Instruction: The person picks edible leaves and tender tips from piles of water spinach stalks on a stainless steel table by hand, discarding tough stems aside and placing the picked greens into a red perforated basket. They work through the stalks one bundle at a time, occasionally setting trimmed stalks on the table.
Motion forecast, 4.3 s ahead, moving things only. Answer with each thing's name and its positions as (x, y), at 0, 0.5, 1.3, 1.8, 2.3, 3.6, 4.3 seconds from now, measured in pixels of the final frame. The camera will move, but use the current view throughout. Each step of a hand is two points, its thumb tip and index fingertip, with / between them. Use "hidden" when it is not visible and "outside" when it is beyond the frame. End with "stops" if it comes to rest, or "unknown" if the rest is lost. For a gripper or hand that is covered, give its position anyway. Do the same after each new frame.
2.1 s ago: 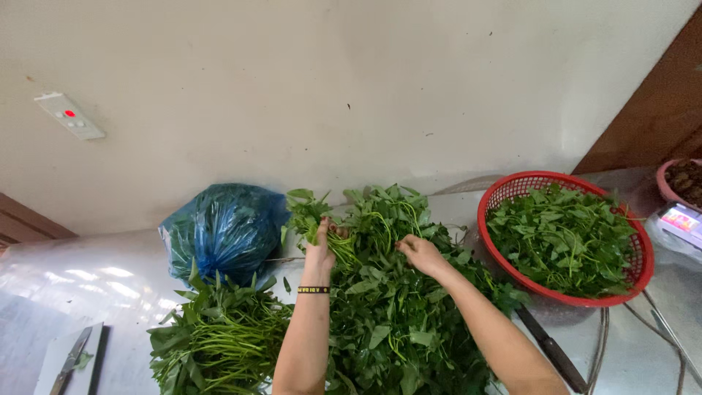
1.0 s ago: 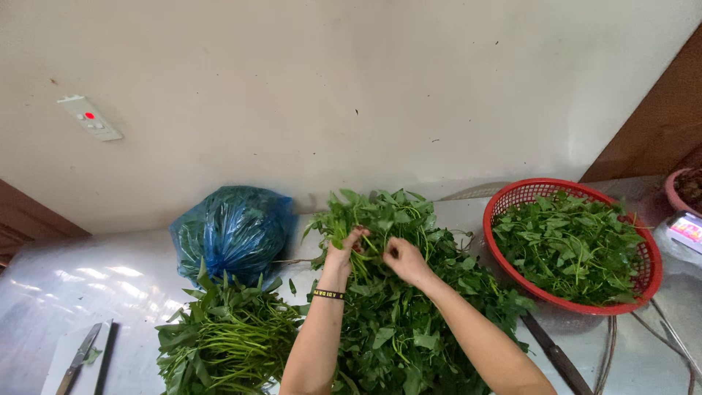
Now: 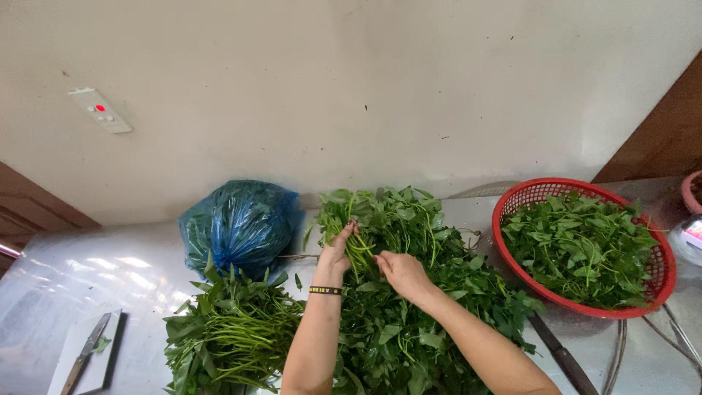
thick bunch of water spinach stalks: (347, 228) (352, 225) (341, 226) (275, 228) (242, 317) hidden hidden
left hand: (351, 220)/(354, 219) (346, 210)/(347, 209) (357, 222)/(359, 218) (313, 233)/(312, 222) (234, 315)/(228, 319) (324, 260)/(329, 257) (396, 250)/(398, 252)
right hand: (380, 261)/(383, 270) (408, 225)/(398, 221) (391, 215)/(382, 212) (317, 264)/(316, 236) (267, 315)/(266, 295) (402, 230)/(402, 234) (412, 238)/(413, 235)

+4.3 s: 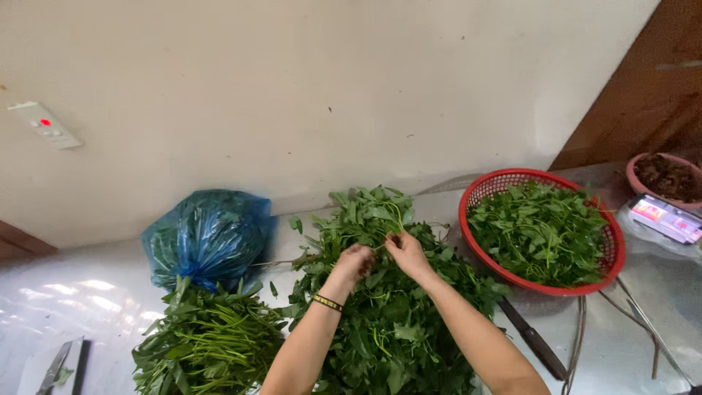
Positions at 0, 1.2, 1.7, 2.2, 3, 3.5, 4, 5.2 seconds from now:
small bunch of water spinach stalks: hidden hidden hidden hidden (350, 244) (351, 245) (311, 242) (351, 241)
left hand: (372, 249)/(374, 251) (362, 326)/(375, 316) (361, 320)/(372, 309) (368, 309)/(380, 290) (358, 244)/(363, 244) (356, 249)/(358, 250) (326, 242)/(326, 237) (365, 240)/(367, 242)
right hand: (386, 236)/(387, 233) (379, 247)/(384, 245) (377, 246)/(379, 242) (454, 211)/(462, 204) (374, 261)/(380, 257) (372, 254)/(375, 257) (380, 261)/(383, 254) (378, 257)/(382, 252)

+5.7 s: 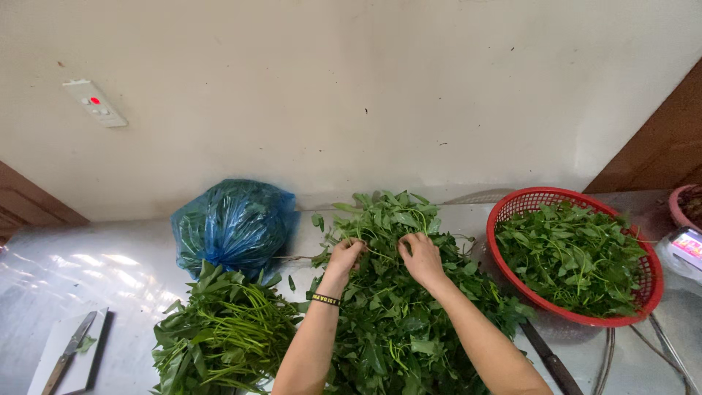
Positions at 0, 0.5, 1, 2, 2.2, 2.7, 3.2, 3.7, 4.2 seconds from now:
small bunch of water spinach stalks: (351, 237) (357, 235) (367, 242) (375, 238) (386, 237) (400, 242) (355, 250) (364, 239) (361, 228)
left hand: (362, 241)/(364, 243) (366, 240)/(367, 240) (378, 249)/(376, 252) (382, 242)/(383, 242) (396, 251)/(399, 248) (409, 248)/(406, 252) (366, 255)/(363, 251) (374, 243)/(381, 242) (370, 235)/(371, 233)
right hand: (396, 248)/(400, 244) (381, 257)/(380, 255) (389, 243)/(397, 248) (399, 263)/(398, 260) (409, 249)/(407, 246) (429, 255)/(429, 251) (483, 233)/(478, 230) (412, 256)/(415, 250) (397, 283)/(403, 278)

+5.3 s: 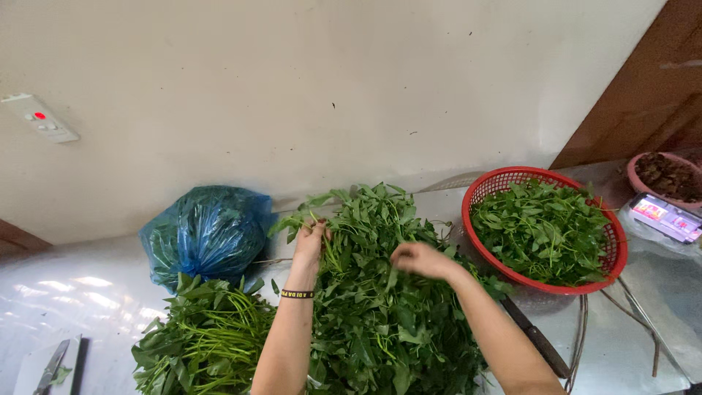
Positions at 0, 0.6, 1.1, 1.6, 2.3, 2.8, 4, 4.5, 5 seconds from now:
small bunch of water spinach stalks: (311, 221) (316, 214) (383, 238) (379, 245) (334, 241) (312, 238) (375, 229) (353, 221) (373, 234)
left hand: (323, 218)/(326, 217) (325, 222)/(326, 218) (397, 249)/(399, 248) (391, 261)/(391, 264) (344, 254)/(346, 250) (323, 248)/(330, 243) (383, 243)/(382, 240) (357, 234)/(356, 226) (375, 253)/(376, 245)
right hand: (391, 270)/(387, 261) (424, 231)/(423, 236) (435, 227)/(433, 226) (418, 234)/(417, 229) (510, 224)/(511, 214) (405, 225)/(409, 218) (388, 283)/(384, 274) (447, 261)/(451, 232) (402, 241)/(397, 243)

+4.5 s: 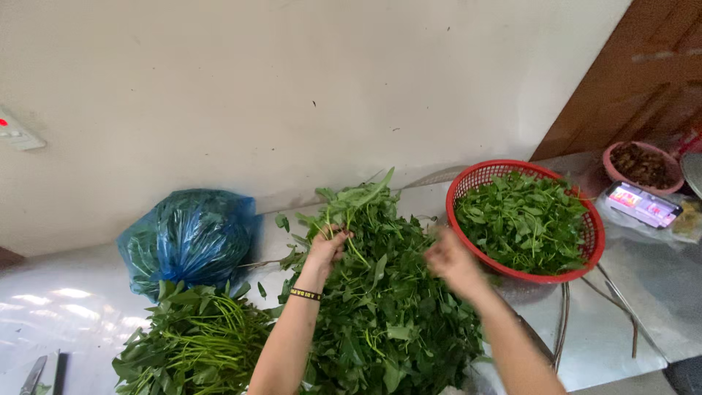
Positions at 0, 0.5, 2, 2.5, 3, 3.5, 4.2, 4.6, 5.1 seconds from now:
small bunch of water spinach stalks: (340, 219) (360, 231) (268, 239) (269, 243) (273, 238) (285, 241) (337, 226) (309, 227) (362, 230)
leafy water spinach sprig: hidden hidden hidden (382, 252) (472, 195) hidden hidden hidden hidden
left hand: (344, 232)/(343, 224) (363, 250)/(364, 243) (278, 234)/(281, 236) (275, 241)/(276, 238) (280, 241)/(281, 237) (297, 241)/(297, 235) (349, 227)/(349, 229) (321, 224)/(322, 226) (374, 245)/(375, 245)
right hand: (433, 255)/(436, 226) (389, 237)/(384, 240) (363, 294)/(354, 277) (371, 238)/(372, 236) (465, 206)/(472, 196) (362, 239)/(369, 238) (375, 247)/(380, 245) (369, 285)/(363, 262) (387, 233)/(387, 237)

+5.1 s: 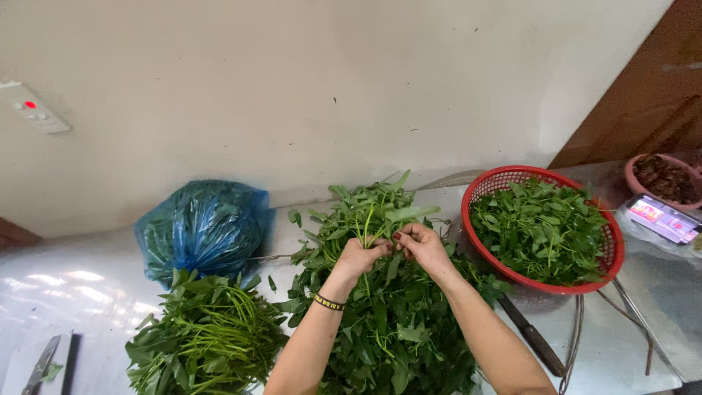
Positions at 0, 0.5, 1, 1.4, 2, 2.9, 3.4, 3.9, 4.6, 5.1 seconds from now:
small bunch of water spinach stalks: (373, 229) (385, 233) (348, 244) (292, 247) (348, 235) (333, 237) (296, 242) (330, 229) (318, 226) (297, 230)
left hand: (385, 246)/(386, 245) (397, 248)/(396, 253) (348, 259)/(347, 258) (298, 252)/(311, 254) (360, 239)/(362, 238) (343, 238)/(344, 236) (302, 234)/(308, 234) (343, 233)/(342, 234) (326, 229)/(326, 228) (314, 227)/(309, 224)
right hand: (398, 234)/(398, 239) (403, 238)/(398, 238) (504, 223)/(501, 222) (414, 231)/(418, 227) (377, 252)/(382, 248) (371, 274)/(374, 267) (369, 256)/(370, 252) (353, 240)/(354, 237) (374, 240)/(375, 242) (371, 233)/(373, 232)

